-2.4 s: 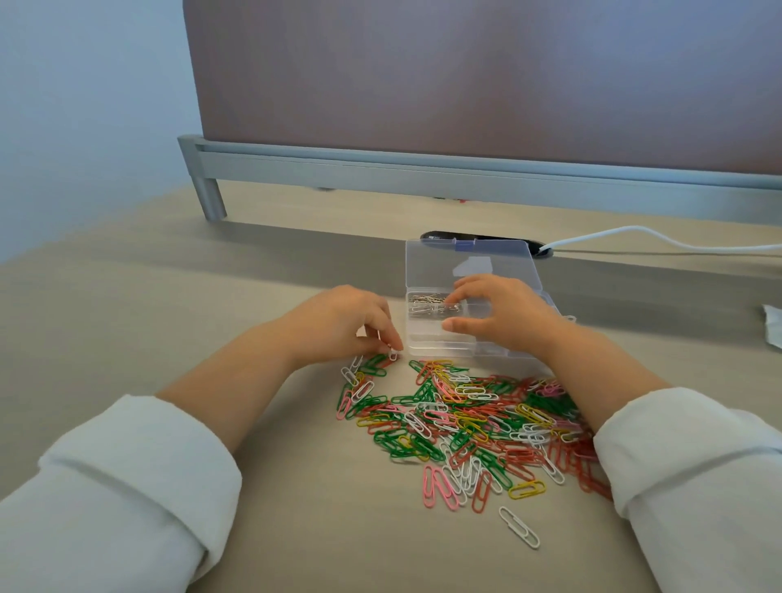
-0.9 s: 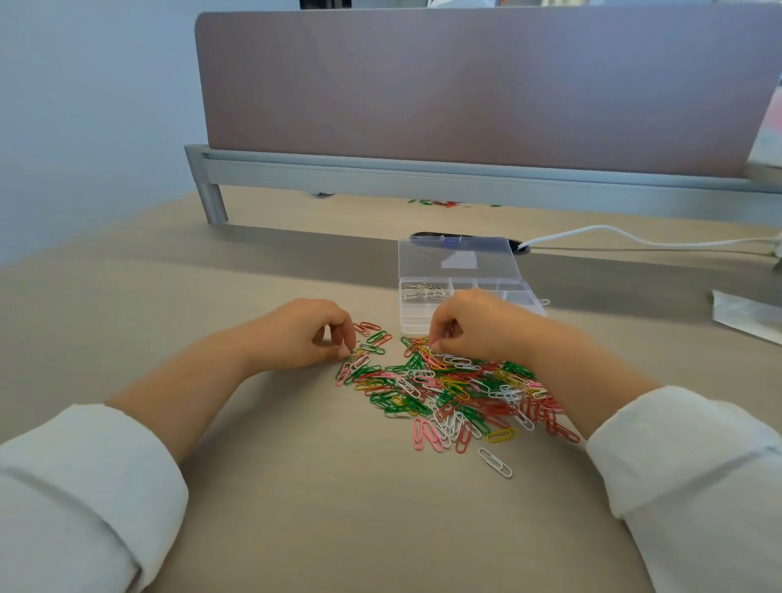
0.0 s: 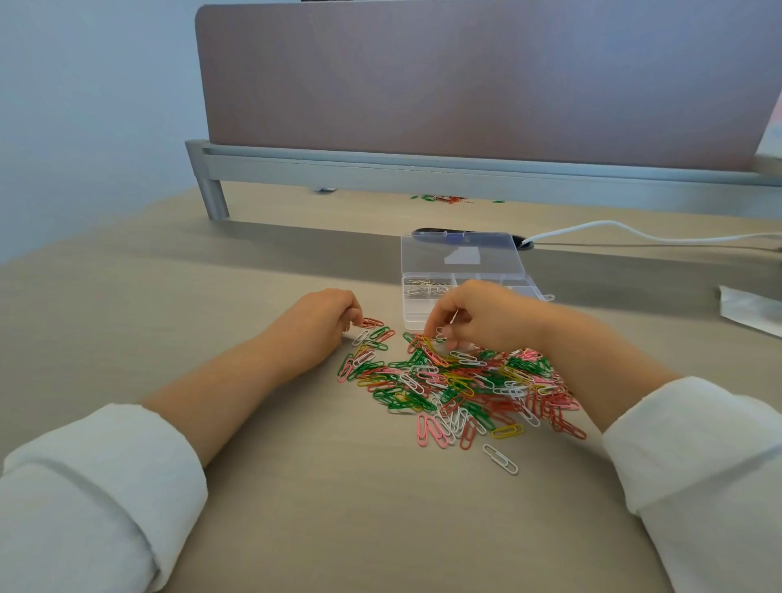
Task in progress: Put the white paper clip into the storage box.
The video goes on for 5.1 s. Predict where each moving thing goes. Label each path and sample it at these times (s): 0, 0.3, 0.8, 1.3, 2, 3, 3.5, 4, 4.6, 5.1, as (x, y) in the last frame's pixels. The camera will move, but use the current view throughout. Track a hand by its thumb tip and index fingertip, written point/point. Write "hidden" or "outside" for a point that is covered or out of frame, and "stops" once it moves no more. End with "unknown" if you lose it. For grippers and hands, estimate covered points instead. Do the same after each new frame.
bunch of white paper clips: (450, 320) (446, 322) (445, 337) (445, 340) (423, 338) (437, 340) (440, 341) (452, 313) (459, 336) (463, 334)
bunch of white paper clips: hidden hidden (364, 335) hidden hidden hidden hidden hidden (390, 356) hidden
left hand: (351, 302)/(357, 314) (333, 303)/(363, 301) (373, 323)/(363, 319) (359, 320)/(349, 323) (378, 308)/(365, 334) (372, 322)/(360, 332) (373, 316)/(395, 333) (404, 314)/(394, 342) (416, 384)/(428, 377) (411, 330)/(402, 333)
right hand: (448, 329)/(423, 337) (454, 322)/(429, 332) (414, 363)/(418, 361) (414, 359)/(420, 358) (433, 333)/(406, 349) (412, 363)/(417, 358) (417, 360)/(425, 356) (430, 323)/(443, 332) (427, 350)/(436, 360) (433, 353)/(440, 351)

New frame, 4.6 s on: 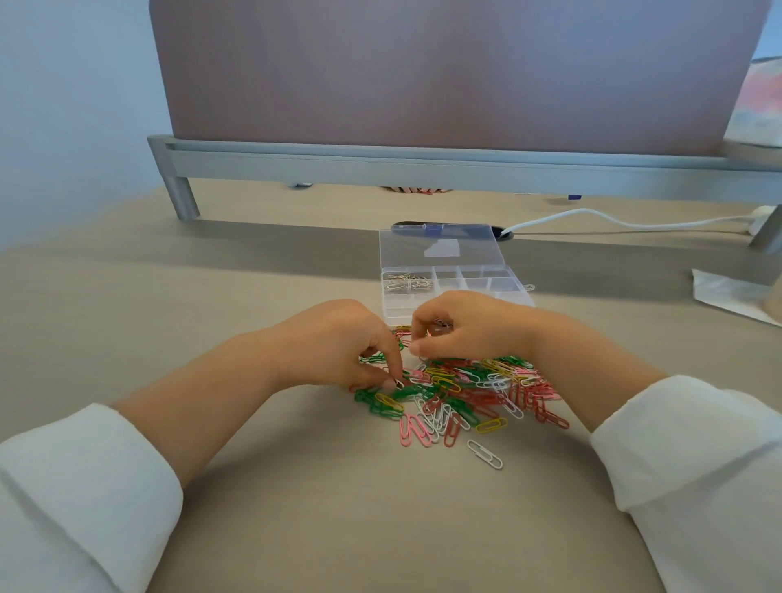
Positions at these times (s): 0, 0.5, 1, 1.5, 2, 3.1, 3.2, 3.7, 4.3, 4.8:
bunch of white paper clips: (440, 330) (444, 327) (448, 329) (452, 331) (456, 333) (457, 324) stops
bunch of white paper clips: (370, 353) hidden hidden hidden (360, 347) hidden hidden (398, 364) (375, 341) (379, 336)
left hand: (398, 381)/(410, 373) (391, 326)/(382, 330) (379, 312)/(402, 314) (398, 318)/(377, 350) (380, 358)/(382, 352) (394, 325)/(386, 333) (398, 324)/(409, 329) (419, 363)/(420, 361) (398, 356)/(393, 351) (397, 330)/(391, 327)
right hand: (408, 346)/(417, 356) (414, 349)/(421, 346) (418, 309)/(429, 325) (423, 337)/(438, 354) (430, 376)/(439, 365) (431, 364)/(435, 358) (429, 368)/(434, 359) (431, 366)/(428, 360) (432, 371)/(435, 364) (430, 369)/(433, 356)

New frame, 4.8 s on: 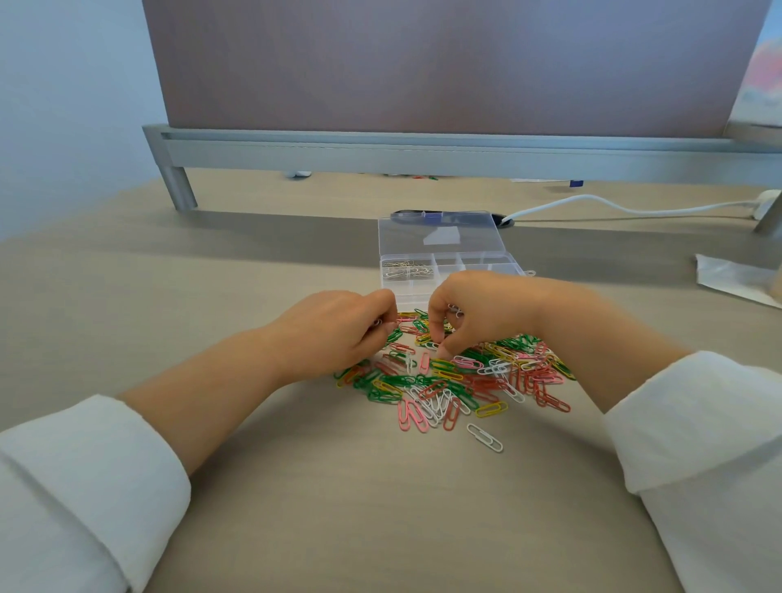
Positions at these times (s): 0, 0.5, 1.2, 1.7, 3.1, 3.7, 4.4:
bunch of white paper clips: (455, 312) (456, 313) (442, 325) (437, 322) hidden (484, 337) (486, 328)
bunch of white paper clips: (378, 323) (392, 353) (372, 323) (372, 320) hidden (391, 367) (382, 358)
left hand: (396, 316)/(390, 314) (405, 360)/(423, 357) (399, 324)/(380, 330) (399, 318)/(373, 328) (411, 319)/(405, 340) (423, 373)/(422, 362) (405, 355)/(405, 350)
right hand: (430, 355)/(433, 342) (430, 356)/(441, 347) (430, 342)/(428, 342) (430, 329)/(430, 329) (449, 311)/(427, 318) (458, 363)/(453, 353) (464, 348)/(456, 347)

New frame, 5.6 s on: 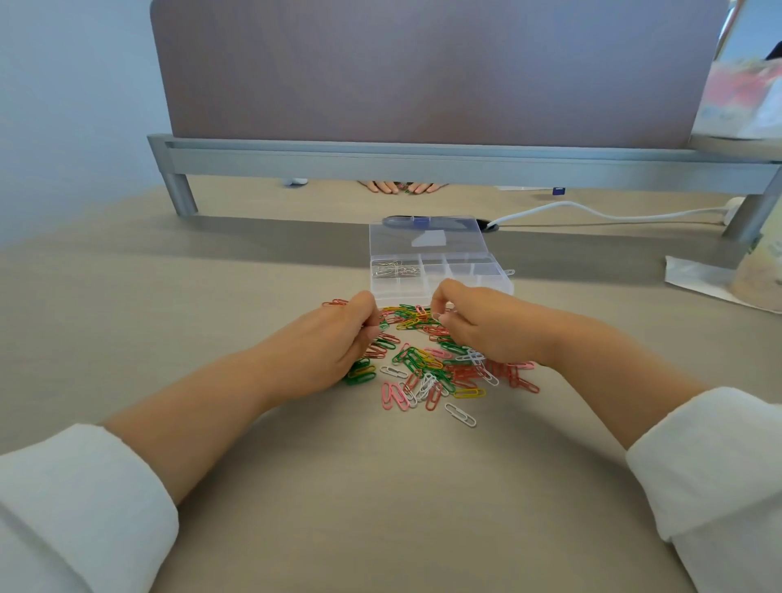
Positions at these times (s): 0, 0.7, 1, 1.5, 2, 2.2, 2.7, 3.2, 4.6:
bunch of white paper clips: (448, 307) (456, 334) (455, 343) (463, 345) (436, 335) (445, 335) (455, 335) (465, 334) hidden
left hand: (377, 322)/(368, 330) (408, 339)/(366, 356) (403, 375)/(403, 366) (388, 366)/(385, 363) (389, 327)/(382, 331) (391, 327)/(407, 339) (414, 333)/(408, 365) (408, 390)/(405, 381) (388, 329)/(414, 334)
right hand: (437, 311)/(430, 318) (406, 365)/(437, 369) (415, 392)/(414, 380) (429, 387)/(434, 378) (434, 343)/(425, 345) (454, 334)/(436, 349) (414, 322)/(474, 334) (431, 379)/(445, 370) (427, 316)/(443, 339)

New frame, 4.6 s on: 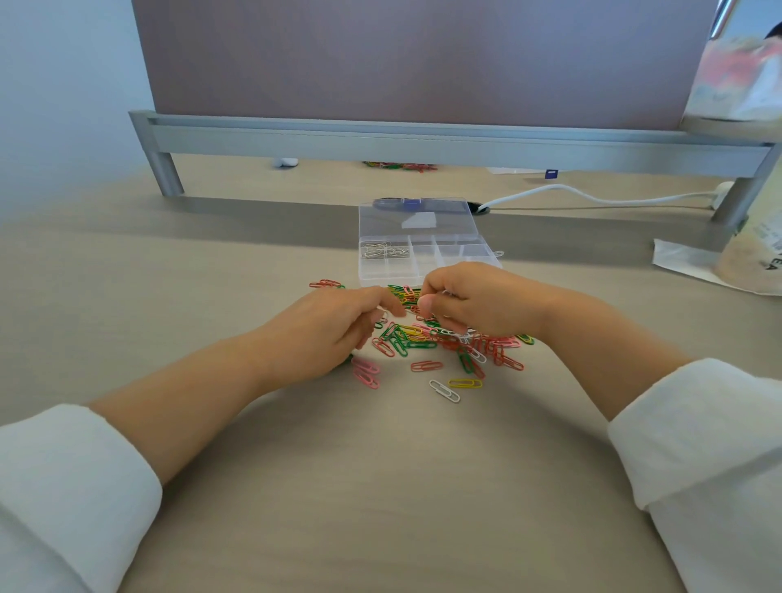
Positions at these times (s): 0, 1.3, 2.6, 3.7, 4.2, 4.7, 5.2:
bunch of white paper clips: hidden (487, 306) hidden (494, 300) (480, 294) (468, 309) (474, 314)
bunch of white paper clips: hidden hidden (443, 309) (431, 308) (425, 314) hidden hidden
left hand: (374, 307)/(400, 312) (437, 353)/(423, 351) (474, 316)/(470, 300) (451, 284)/(444, 299) (429, 273)/(428, 292) (414, 267)/(435, 271) (439, 265)/(410, 304)
right hand: (414, 294)/(429, 317) (455, 319)/(467, 338) (482, 283)/(486, 305) (468, 302)/(477, 316) (462, 293)/(444, 306) (434, 336)/(444, 329) (443, 338)/(453, 335)

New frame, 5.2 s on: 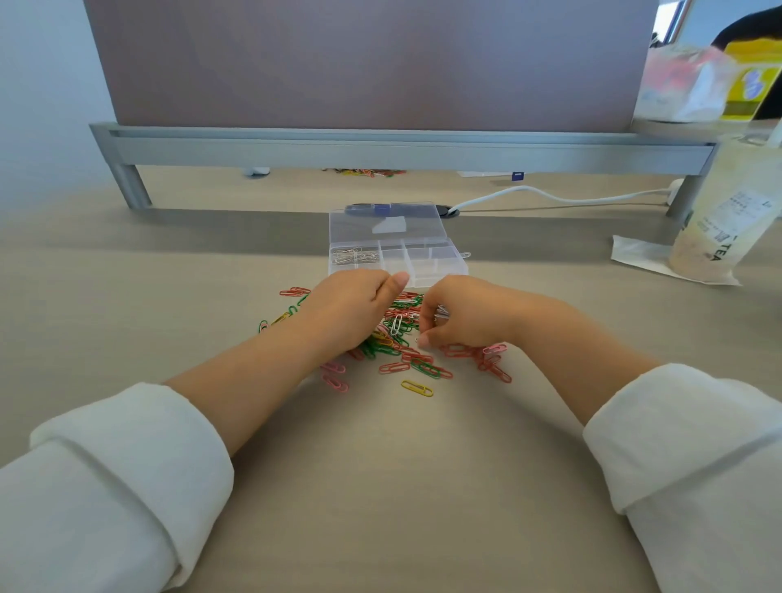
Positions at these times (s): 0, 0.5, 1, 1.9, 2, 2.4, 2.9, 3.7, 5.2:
bunch of white paper clips: (440, 314) (441, 312) (449, 306) (461, 294) (462, 294) (462, 297) (466, 289) hidden (456, 285)
bunch of white paper clips: hidden hidden hidden hidden (405, 296) (398, 306) (390, 305) (389, 305) (387, 271)
left hand: (404, 268)/(378, 308) (412, 311)/(393, 307) (398, 283)/(388, 292) (407, 270)/(421, 283) (420, 290)/(425, 291) (420, 305)/(420, 297) (413, 309)/(419, 304) (409, 316)/(413, 314) (391, 267)/(405, 282)
right hand: (411, 339)/(421, 336) (414, 324)/(426, 329) (439, 278)/(425, 282) (431, 314)/(431, 310) (431, 313)/(425, 308) (433, 326)/(431, 318) (433, 301)/(439, 304) (438, 292)/(449, 309) (432, 279)/(431, 304)

